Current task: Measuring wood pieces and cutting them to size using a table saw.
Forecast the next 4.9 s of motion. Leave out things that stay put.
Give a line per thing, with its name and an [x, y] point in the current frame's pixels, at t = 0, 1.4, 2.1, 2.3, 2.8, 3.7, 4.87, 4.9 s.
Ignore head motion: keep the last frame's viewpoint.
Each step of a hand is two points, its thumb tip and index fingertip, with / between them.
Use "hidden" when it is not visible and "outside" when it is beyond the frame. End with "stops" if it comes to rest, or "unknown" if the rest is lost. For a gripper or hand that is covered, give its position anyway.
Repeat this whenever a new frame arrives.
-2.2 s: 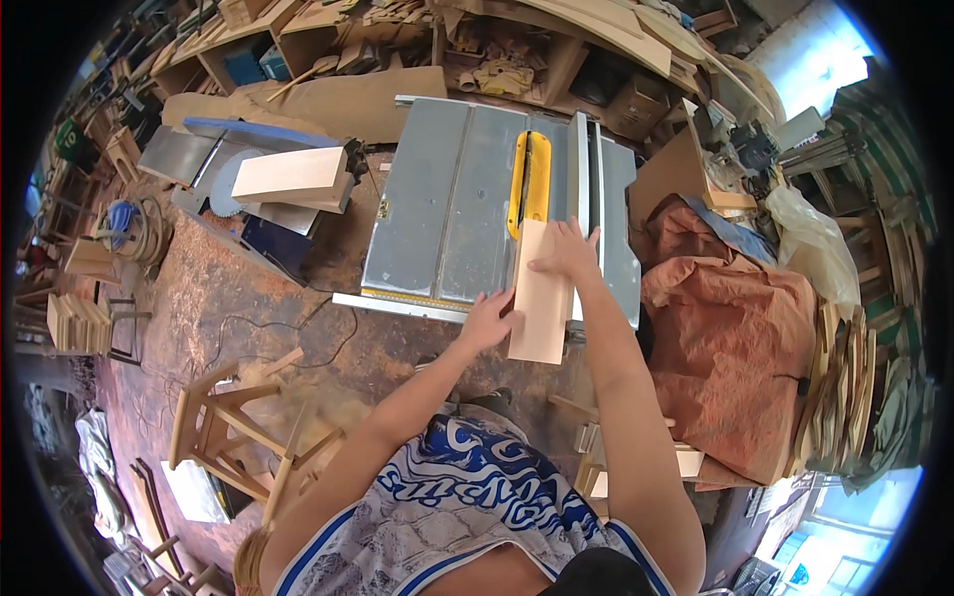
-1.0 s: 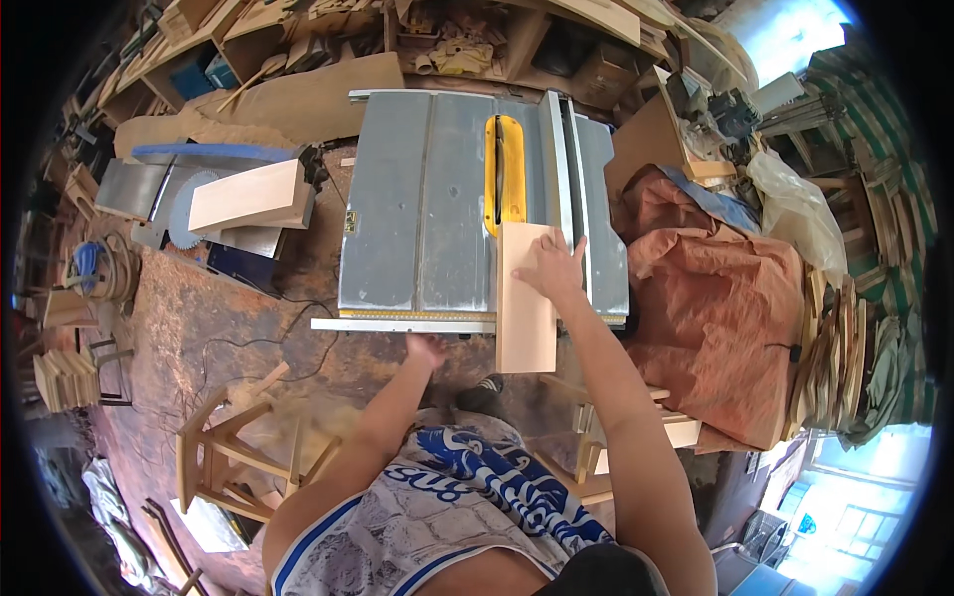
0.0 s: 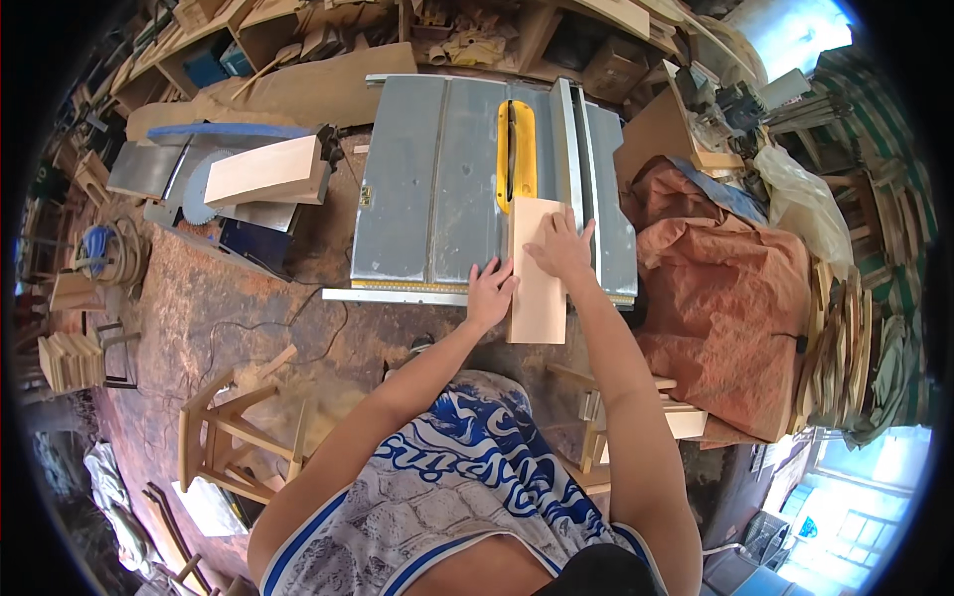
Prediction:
pale wooden plank: [538, 270] [538, 238] [537, 224] [539, 221] [539, 207] [537, 178] [537, 149] [540, 149]
left hand: [517, 275]/[511, 258] [518, 245]/[511, 236] [519, 267]/[511, 245] [520, 292]/[513, 260] [520, 277]/[514, 246] [520, 242]/[511, 226] [509, 270]/[516, 254] [507, 284]/[515, 273]
right hand: [527, 242]/[550, 212] [554, 311]/[560, 249] [556, 292]/[558, 234] [557, 290]/[560, 232] [556, 277]/[558, 218] [557, 245]/[558, 186] [557, 209]/[555, 153] [557, 208]/[556, 153]

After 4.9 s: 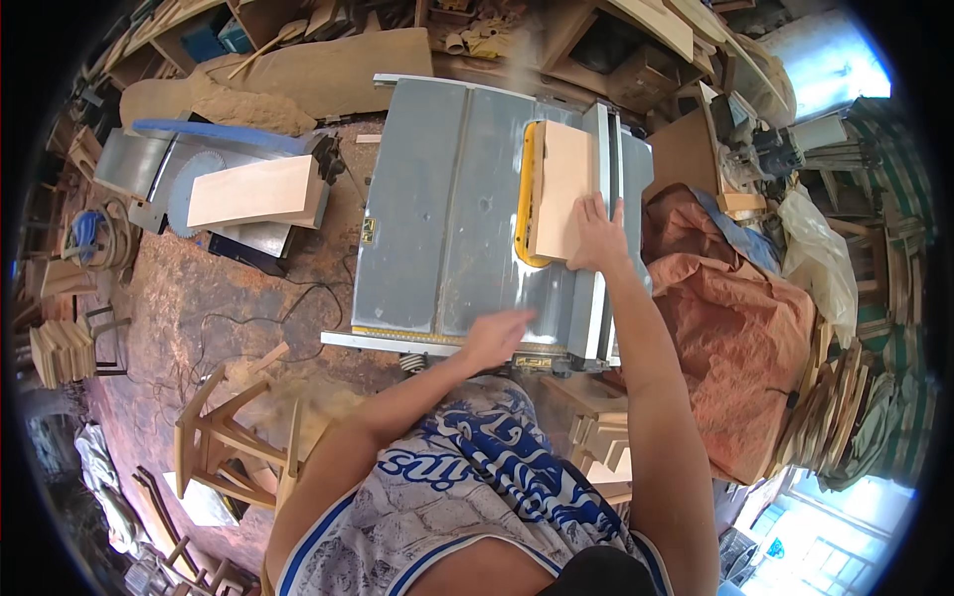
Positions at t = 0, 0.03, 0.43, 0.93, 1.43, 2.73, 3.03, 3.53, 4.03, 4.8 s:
pale wooden plank: [565, 189] [568, 189] [568, 175] [566, 164] [568, 113] [557, 93] [561, 87] [534, 62] [238, 144] [240, 186]
left hand: [522, 328]/[531, 311] [518, 341]/[527, 329] [460, 383]/[464, 388] [409, 327]/[429, 322] [412, 327]/[433, 326] [389, 451]/[392, 450] [383, 443]/[384, 435] [400, 446]/[400, 443] [333, 417]/[337, 408] [350, 209]/[353, 205]
right hand: [578, 259]/[585, 196] [579, 259]/[585, 196] [579, 245]/[583, 184] [584, 234]/[587, 173] [587, 173]/[584, 125] [564, 140]/[565, 108] [569, 123]/[567, 100] [541, 56]/[544, 38] [288, 124]/[262, 110] [473, 408]/[474, 403]

